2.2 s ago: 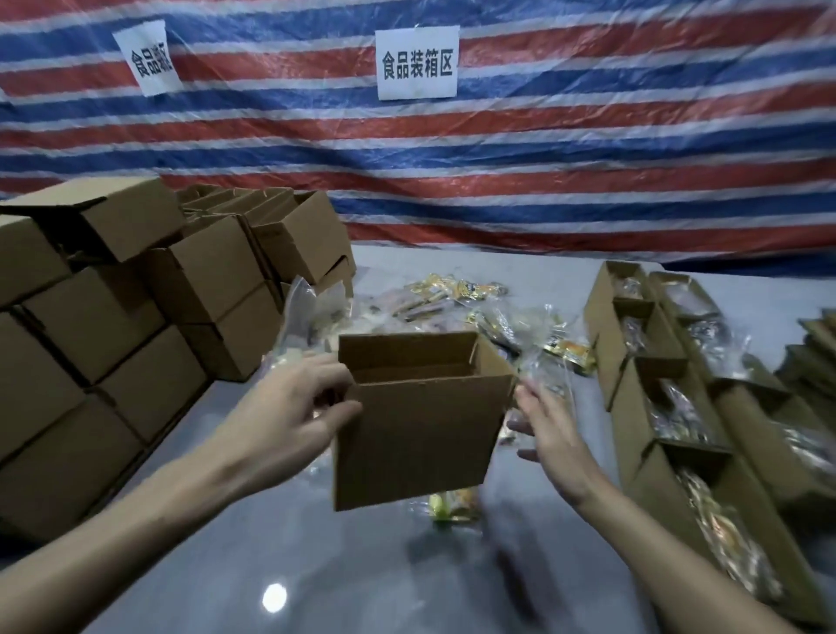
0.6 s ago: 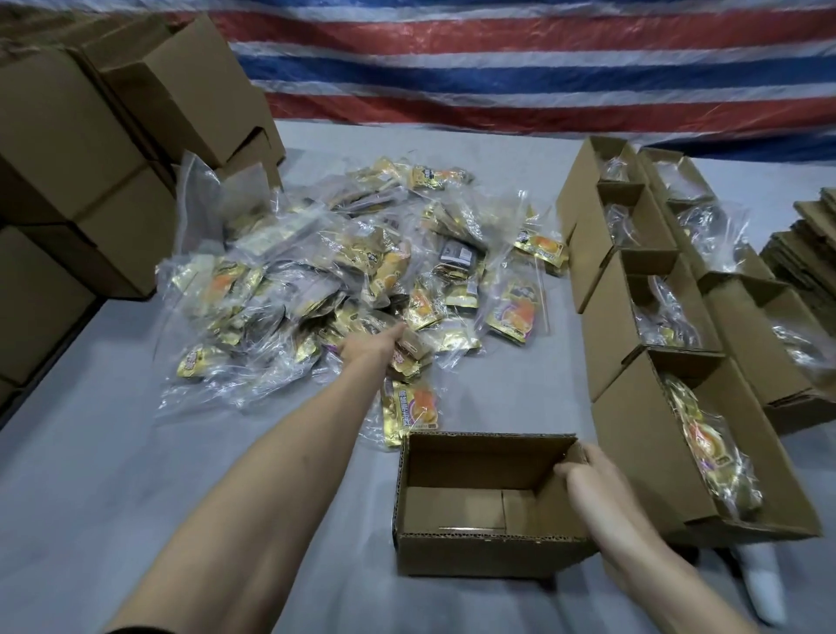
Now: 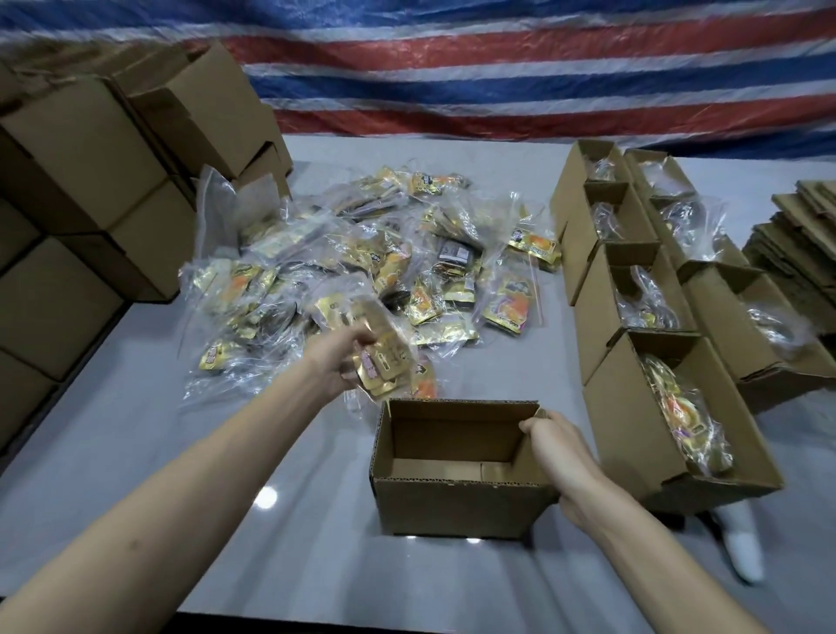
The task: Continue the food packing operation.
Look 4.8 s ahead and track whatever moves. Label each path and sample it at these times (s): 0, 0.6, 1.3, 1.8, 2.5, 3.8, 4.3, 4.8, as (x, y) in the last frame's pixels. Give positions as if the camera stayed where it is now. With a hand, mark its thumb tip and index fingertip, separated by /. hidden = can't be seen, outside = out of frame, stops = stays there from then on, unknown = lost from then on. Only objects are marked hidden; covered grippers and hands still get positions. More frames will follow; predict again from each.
open brown cardboard box: (460, 468) (451, 478) (446, 472) (446, 468) (447, 463) (445, 474) (444, 478) (437, 479)
clear bag of gold snack packets: (368, 342) (447, 383) (444, 446) (478, 437) (455, 452) hidden hidden hidden
clear bag of gold and orange snack packets: (419, 382) (419, 382) (419, 382) (419, 382) (406, 370) (491, 458) (483, 476) (485, 478)
left hand: (378, 342)/(371, 341) (438, 424)/(445, 391) (427, 460)/(444, 439) (468, 434)/(457, 448) (384, 381)/(362, 387) (436, 453)/(409, 456) (460, 492)/(432, 471) (442, 491)/(429, 478)
right hand: (527, 423)/(524, 420) (517, 410)/(508, 423) (521, 405)/(521, 416) (511, 404)/(512, 420) (506, 429)/(506, 417) (504, 430)/(476, 439) (506, 450)/(489, 450) (514, 460)/(501, 448)

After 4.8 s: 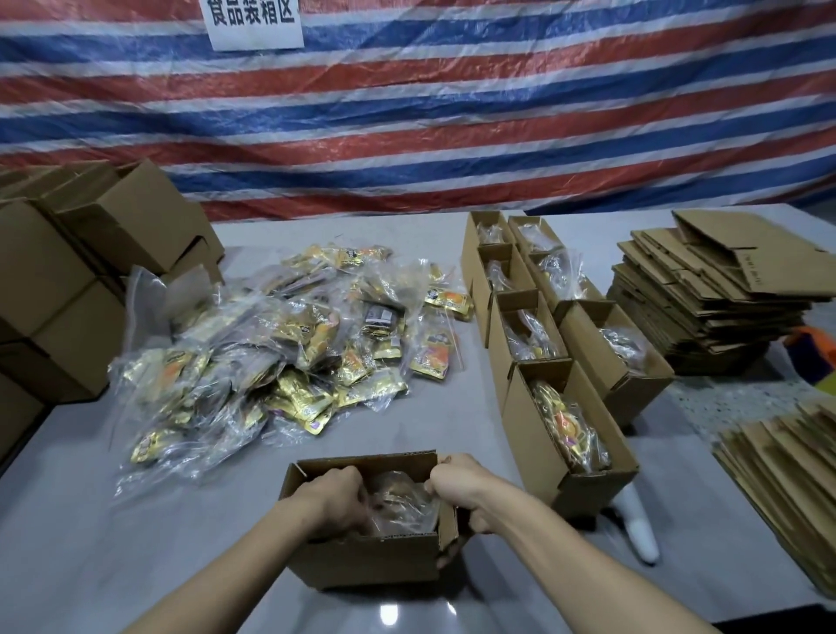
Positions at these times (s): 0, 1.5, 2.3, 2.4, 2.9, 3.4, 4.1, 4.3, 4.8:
open brown cardboard box: (370, 522) (689, 454) (672, 450) (669, 450) (661, 454) (663, 453) (663, 437) stops
clear bag of gold and orange snack packets: (398, 505) (711, 451) (678, 442) (685, 452) (667, 462) (672, 463) (675, 425) stops
left hand: (377, 533)/(364, 523) (617, 399)/(613, 399) (555, 400)/(547, 349) (550, 398)/(542, 347) (540, 368)/(546, 360) (541, 368)/(543, 360) (426, 329)/(426, 327) (295, 337)/(296, 335) (27, 319)/outside
right hand: (434, 490)/(423, 481) (775, 509)/(740, 488) (700, 442)/(669, 363) (677, 429)/(647, 348) (616, 384)/(612, 371) (618, 380)/(618, 367) (478, 335)/(479, 332) (388, 361)/(387, 358) (322, 389)/(310, 375)

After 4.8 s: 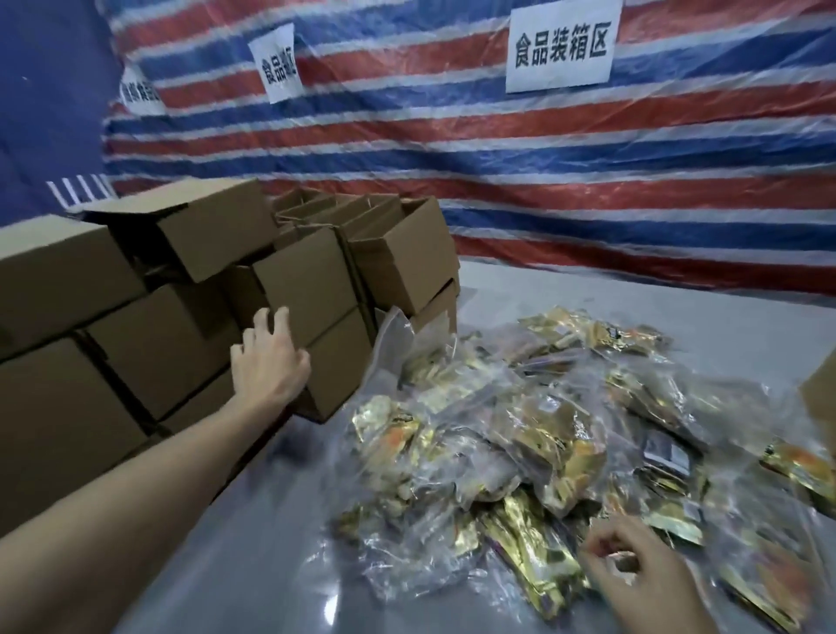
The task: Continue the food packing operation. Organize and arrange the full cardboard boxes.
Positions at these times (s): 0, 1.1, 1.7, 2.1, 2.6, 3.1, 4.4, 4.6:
open brown cardboard box: (189, 225) (84, 86) (159, 61) outside outside outside outside outside
clear bag of gold and orange snack packets: (389, 442) (389, 442) (389, 442) (389, 442) (389, 442) (389, 442) outside outside
left hand: (300, 349)/(279, 310) (148, 191)/(127, 200) (157, 214)/(174, 228) outside (385, 593)/(433, 577) (369, 474)/(365, 482) outside outside
right hand: (584, 572)/(581, 553) (437, 330)/(439, 321) (497, 397)/(489, 369) (646, 546)/(679, 530) outside outside outside outside

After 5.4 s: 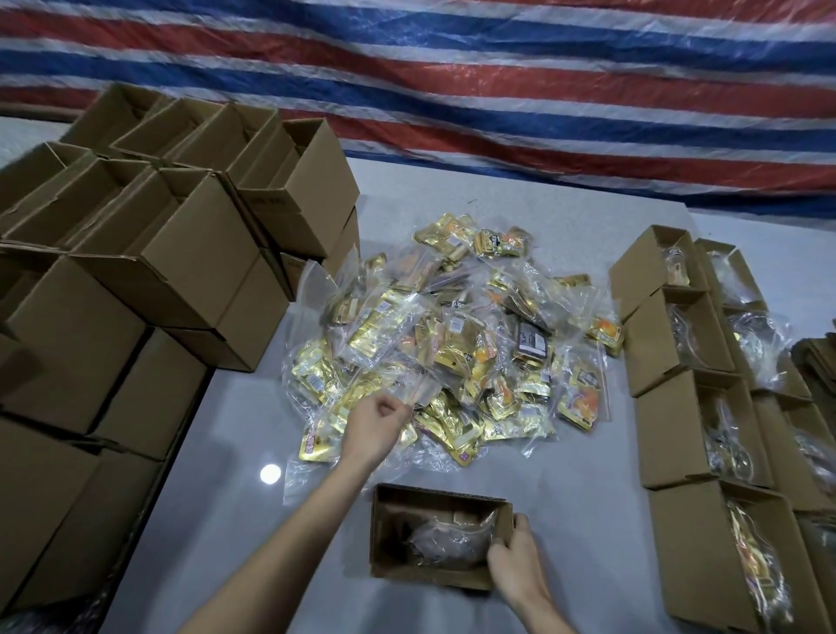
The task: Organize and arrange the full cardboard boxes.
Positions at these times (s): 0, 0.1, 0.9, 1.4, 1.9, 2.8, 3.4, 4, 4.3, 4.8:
open brown cardboard box: (440, 537) (440, 538) (435, 536) (434, 540) (431, 543) (433, 558) (434, 541) (434, 524) (443, 526) (492, 537)
clear bag of gold snack packets: (415, 379) (418, 377) (431, 381) (442, 446) (451, 428) (449, 520) (455, 545) (456, 529) (461, 531) (505, 543)
left hand: (409, 407)/(405, 416) (424, 387)/(409, 402) (370, 378)/(379, 388) (457, 457)/(458, 426) (463, 437)/(452, 437) (425, 476)/(440, 468) (431, 526)/(454, 527) (458, 516)/(461, 512) (460, 524)/(447, 493) (513, 590)/(486, 542)
right hand: (497, 543)/(496, 529) (495, 542)/(494, 527) (493, 545)/(493, 522) (492, 548)/(493, 524) (493, 536)/(496, 532) (490, 531)/(492, 535) (494, 545)/(489, 533) (489, 520)/(488, 522) (495, 539)/(489, 521) (541, 542)/(530, 528)

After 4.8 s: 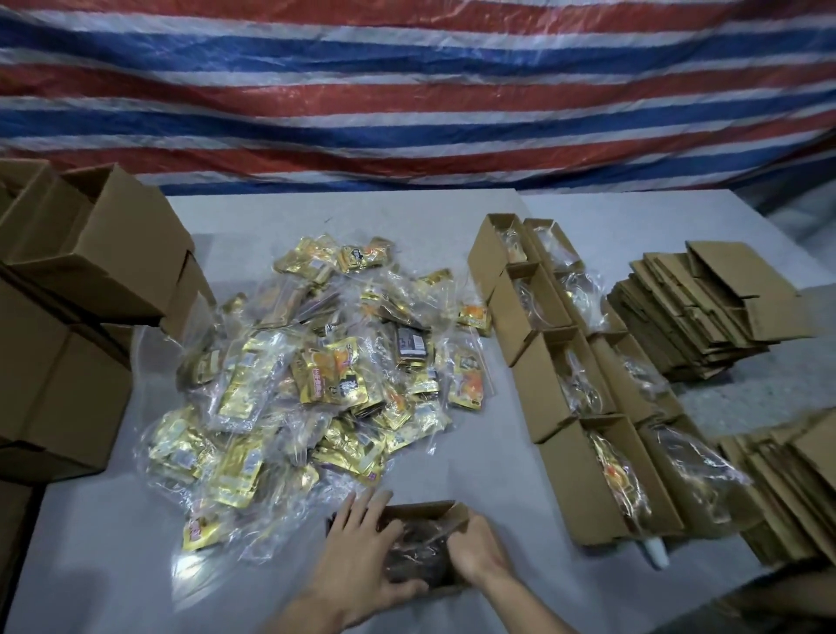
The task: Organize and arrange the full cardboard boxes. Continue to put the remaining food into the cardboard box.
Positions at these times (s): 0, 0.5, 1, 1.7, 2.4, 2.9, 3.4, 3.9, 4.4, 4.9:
open brown cardboard box: (402, 549) (417, 496) (484, 417) (543, 345) (568, 419) (580, 448) (510, 423) stops
clear bag of gold snack packets: (418, 549) (441, 516) (479, 442) (497, 381) (523, 469) (560, 473) hidden hidden hidden (579, 484)
open brown cardboard box: (104, 242) (104, 242) (104, 242) (104, 242) (104, 242) (104, 242) (104, 242) (125, 248) (133, 241) (334, 387)
left hand: (429, 594)/(399, 556) (443, 553)/(419, 497) (505, 457)/(467, 443) (544, 380)/(503, 381) (532, 476)/(531, 476) (576, 472)/(558, 447) (332, 451)/(331, 449) (75, 238)/(22, 216) (66, 208)/(68, 220) (259, 403)/(251, 423)
right hand: (451, 532)/(441, 523) (462, 482)/(466, 493) (504, 428)/(509, 399) (550, 402)/(543, 391) (580, 493)/(564, 442) (588, 495)/(570, 457) (487, 399)/(496, 381) (248, 368)/(221, 364) (292, 323)/(267, 321) (411, 351)/(414, 336)

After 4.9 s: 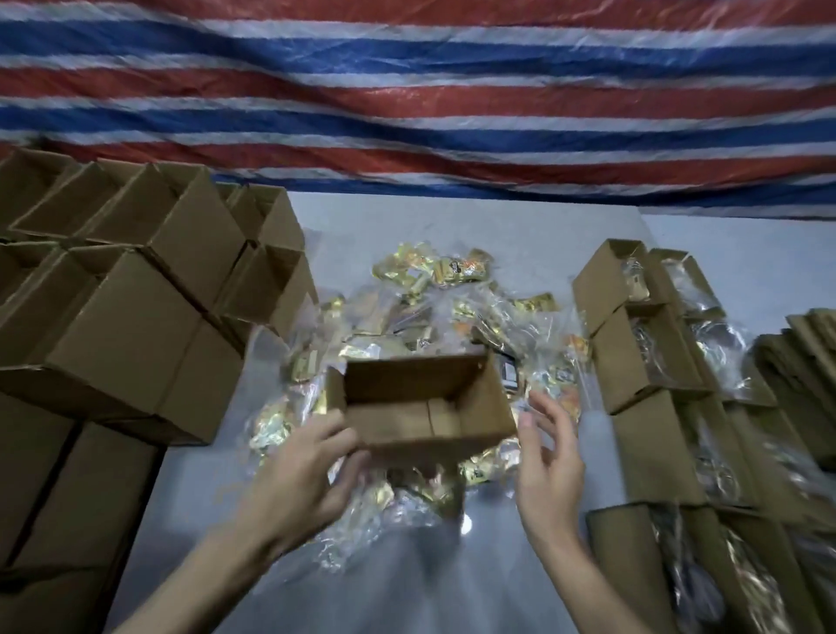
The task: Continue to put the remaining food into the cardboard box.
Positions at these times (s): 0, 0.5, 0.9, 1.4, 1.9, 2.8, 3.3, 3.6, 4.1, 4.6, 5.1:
open brown cardboard box: (421, 408) (486, 567) (476, 543) (473, 533) (471, 530) (495, 555) (479, 588) (485, 587) (500, 608) (491, 590) (481, 562)
clear bag of gold and orange snack packets: (562, 396) (562, 396) (565, 390) (592, 390) (565, 464) (520, 553) (494, 552) (511, 559) (503, 574) (499, 557) (499, 557)
clear bag of gold and orange snack packets: (576, 350) (576, 350) (576, 350) (576, 350) (576, 350) (576, 350) (576, 350) (576, 350) (565, 351) (566, 381) (550, 452)
left hand: (366, 445)/(353, 461) (461, 583)/(455, 607) (452, 575)/(447, 586) (450, 598)/(454, 590) (452, 591)/(450, 590) (458, 590)/(446, 595) (460, 586)/(459, 618) (494, 572)/(491, 570) outside/(481, 596) (497, 612)/(480, 599) (493, 586)/(478, 569)
right hand: (526, 412)/(528, 392) (557, 474)/(560, 462) (558, 400)/(569, 393) (597, 385)/(595, 384) (613, 484)/(637, 485) (573, 528)/(563, 539) (514, 549)/(511, 515) (552, 381)/(547, 375) (554, 345)/(571, 326) (554, 377)/(567, 375) (541, 464)/(553, 452)

